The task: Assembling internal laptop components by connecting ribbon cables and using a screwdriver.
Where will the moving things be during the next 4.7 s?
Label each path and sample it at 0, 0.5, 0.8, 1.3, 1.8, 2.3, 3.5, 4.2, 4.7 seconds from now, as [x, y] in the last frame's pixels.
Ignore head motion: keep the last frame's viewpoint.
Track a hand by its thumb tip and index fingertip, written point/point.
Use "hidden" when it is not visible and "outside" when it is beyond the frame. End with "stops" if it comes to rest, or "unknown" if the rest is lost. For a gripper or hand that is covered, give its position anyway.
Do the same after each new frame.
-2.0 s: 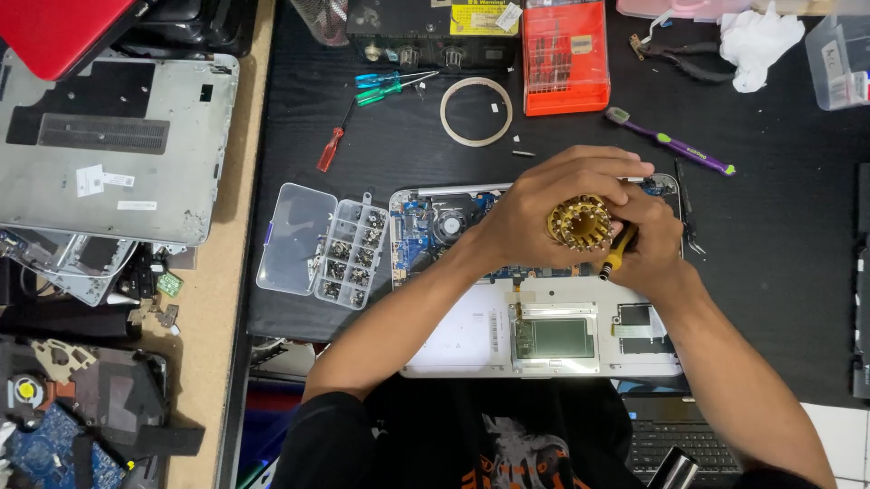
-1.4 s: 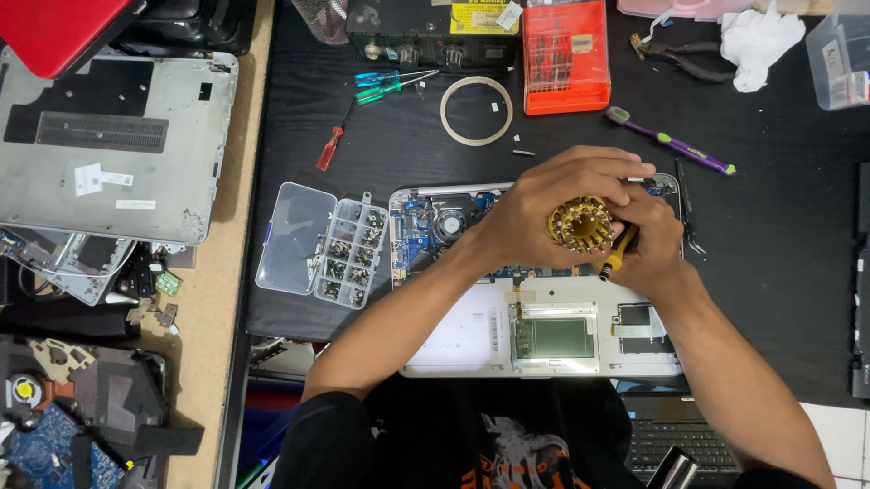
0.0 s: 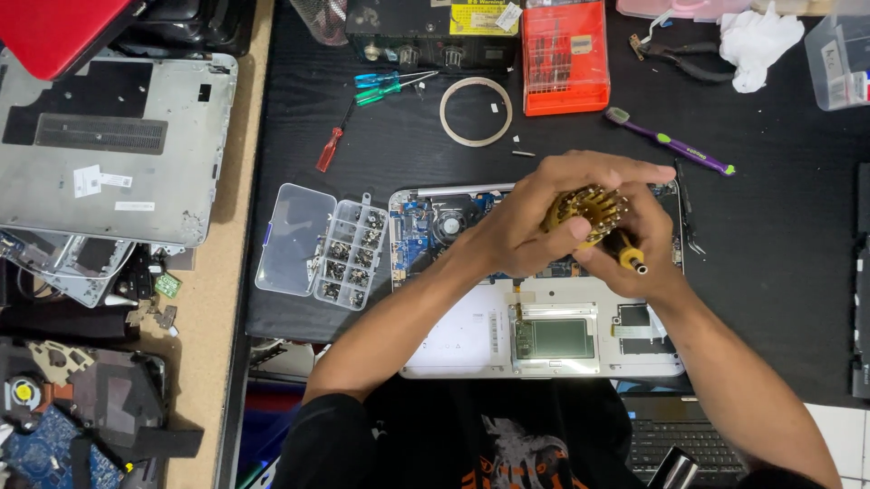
yellow cylindrical screwdriver bit holder: [585, 215] [587, 224] [592, 228] [600, 233] [597, 233] [590, 231] [578, 234] [587, 228] [588, 226]
left hand: [598, 233]/[634, 190] [591, 246]/[605, 224] [590, 256]/[600, 230] [595, 270]/[594, 240] [611, 274]/[601, 239] [610, 260]/[612, 234] [581, 256]/[627, 234] [599, 266]/[601, 253] [607, 265]/[605, 248]
right hand: [573, 246]/[590, 184] [573, 247]/[592, 196] [582, 251]/[625, 198] [588, 256]/[637, 205] [590, 260]/[636, 205] [581, 248]/[628, 203] [577, 249]/[615, 207] [578, 255]/[612, 199] [577, 258]/[614, 200]

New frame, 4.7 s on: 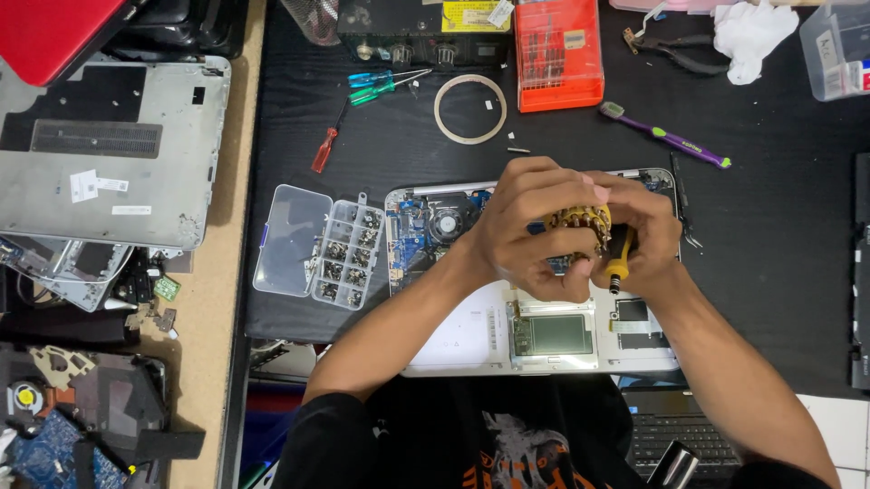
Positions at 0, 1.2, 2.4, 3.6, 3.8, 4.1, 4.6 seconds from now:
yellow cylindrical screwdriver bit holder: [580, 223] [582, 205] [603, 187] [594, 127] stops
yellow and black screwdriver: [618, 261] [625, 249] [628, 232] [631, 163] stops
left hand: [600, 261]/[597, 245] [590, 231]/[593, 221] [603, 211]/[612, 202] [583, 138]/[582, 117] [593, 149]/[596, 131] stops
right hand: [571, 255]/[607, 196] [581, 236]/[615, 180] [581, 204]/[610, 163] [596, 136]/[632, 98] [595, 138]/[632, 112] [603, 146]/[627, 117] [602, 138]/[631, 119]

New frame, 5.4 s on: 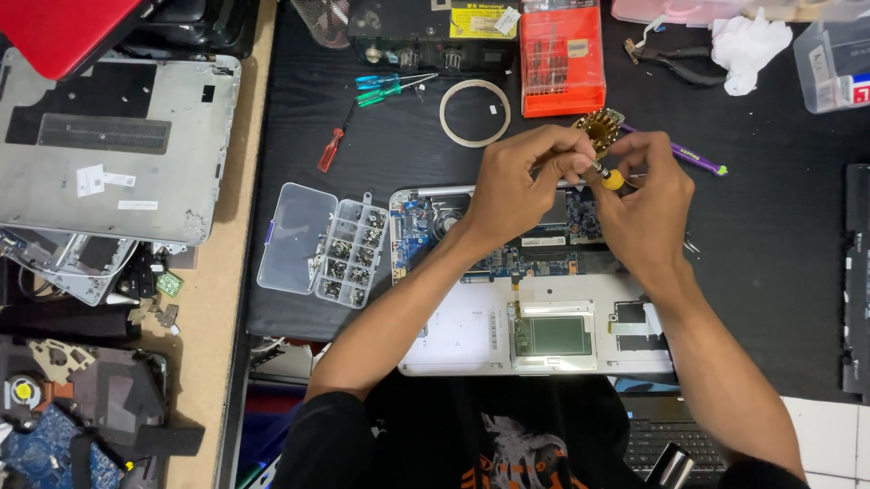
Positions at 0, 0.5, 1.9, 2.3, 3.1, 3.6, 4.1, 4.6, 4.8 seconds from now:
yellow and black screwdriver: [617, 182] [634, 177] [466, 211] [457, 219] hidden hidden hidden hidden hidden
small metal screwdriver bit: [591, 163] [588, 149] [437, 243] [427, 249] hidden hidden hidden hidden hidden
left hand: [583, 148]/[597, 143] [574, 144]/[582, 142] [397, 264]/[424, 259] [389, 274]/[417, 263] [392, 278]/[421, 259] [388, 281]/[418, 263] [382, 288]/[419, 260] stops
right hand: [583, 162]/[618, 151] [600, 176]/[624, 158] [446, 232]/[468, 188] [443, 232]/[459, 196] [456, 255]/[435, 246] [450, 256]/[428, 232] [464, 252]/[452, 244] [464, 248]/[462, 250] [452, 243]/[444, 248]

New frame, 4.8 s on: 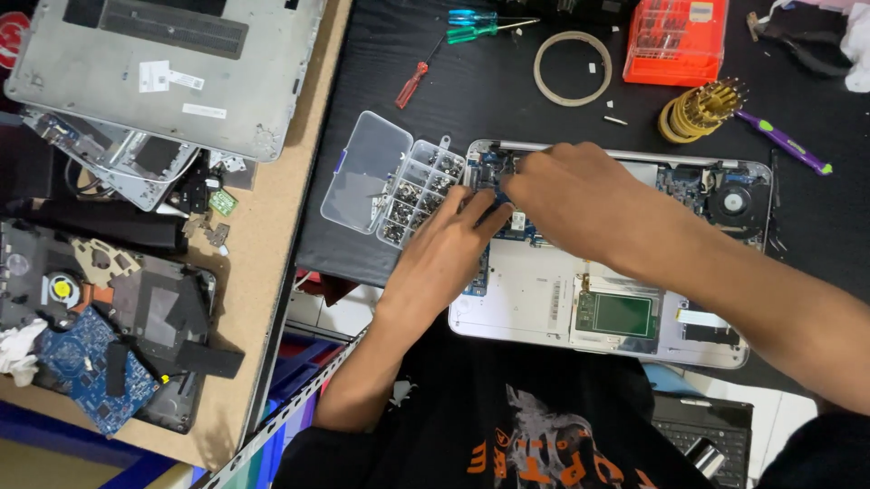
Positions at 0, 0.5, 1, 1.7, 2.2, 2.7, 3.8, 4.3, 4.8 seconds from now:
yellow and black screwdriver: hidden hidden hidden hidden hidden hidden [645, 189] [700, 193] [818, 123]
left hand: [457, 243]/[507, 215] [453, 243]/[507, 217] [455, 249]/[513, 219] [465, 256]/[510, 222] [472, 263]/[507, 225] [474, 261]/[508, 226] [528, 215]/[536, 189] [675, 158]/[678, 166] [735, 105]/[740, 100]
right hand: [548, 201]/[536, 205] [547, 201]/[542, 208] [535, 194]/[527, 192] [564, 198]/[547, 195] [555, 200]/[534, 198] [557, 207]/[543, 206] [632, 204]/[635, 184] [682, 205]/[681, 188] [808, 127]/[790, 124]

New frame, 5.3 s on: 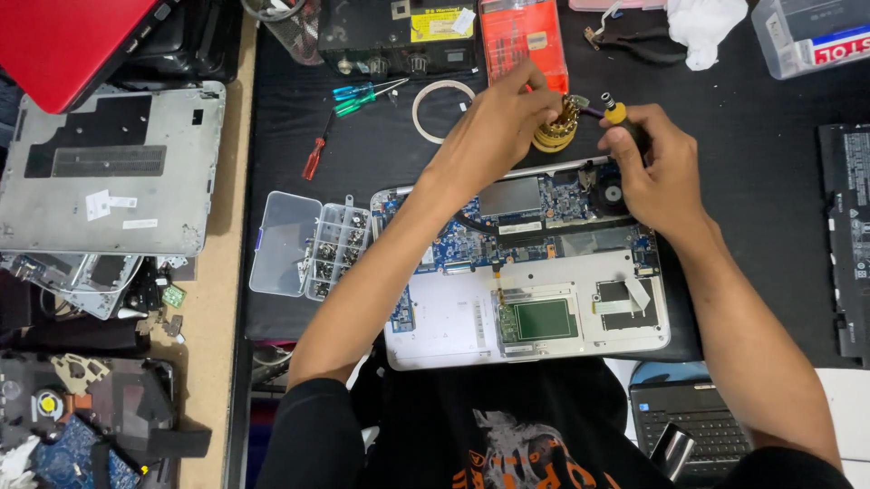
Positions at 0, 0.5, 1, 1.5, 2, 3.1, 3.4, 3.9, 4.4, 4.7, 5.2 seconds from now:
yellow and black screwdriver: [621, 120] [622, 122] [619, 126] [618, 128] [617, 129] [619, 128] [619, 129] [618, 131] [606, 143] [598, 147] [519, 158]
small metal screwdriver bit: hidden hidden hidden hidden hidden hidden hidden hidden hidden [576, 126] [465, 197]
left hand: [549, 108]/[550, 116] [552, 109]/[557, 115] [548, 118]/[553, 122] [520, 166]/[521, 165] [505, 163]/[510, 155] [549, 117]/[555, 112] [549, 115]/[551, 112] [564, 120]/[554, 121] [568, 114]/[576, 106] [570, 124]/[574, 120] [440, 206]/[450, 189]
right hand: [613, 127]/[608, 122] [613, 131]/[608, 124] [609, 135]/[605, 127] [607, 130]/[600, 130] [608, 134]/[603, 132] [609, 138]/[606, 134] [608, 139]/[605, 133] [608, 138]/[604, 135] [596, 150]/[592, 141] [590, 155]/[579, 151] [515, 159]/[540, 126]

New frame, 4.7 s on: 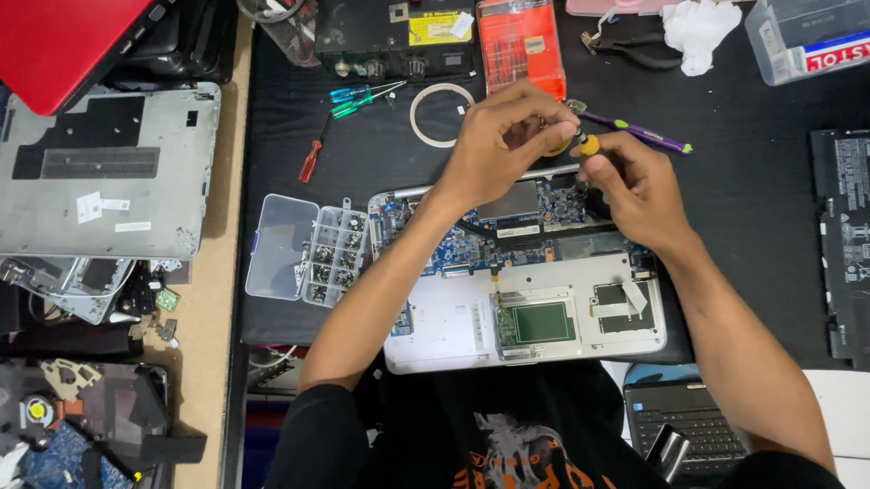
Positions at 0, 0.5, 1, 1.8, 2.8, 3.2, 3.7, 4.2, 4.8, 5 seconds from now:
yellow and black screwdriver: [597, 151] [521, 163] [427, 221] [424, 226] hidden hidden hidden hidden hidden hidden
small metal screwdriver bit: [576, 130] [467, 202] [394, 254] hidden hidden hidden hidden hidden hidden hidden
left hand: [571, 129]/[574, 125] [442, 211]/[451, 194] [380, 273]/[401, 261] [381, 271]/[400, 263] [377, 273]/[399, 266] [380, 283]/[402, 268] stops
right hand: [590, 159]/[578, 155] [517, 165]/[541, 131] [418, 227]/[427, 194] [412, 238]/[415, 204] [434, 246]/[418, 242] [425, 244]/[406, 239] [421, 241]/[402, 228] [439, 234]/[429, 227] [435, 253]/[409, 250] [430, 246]/[401, 237]

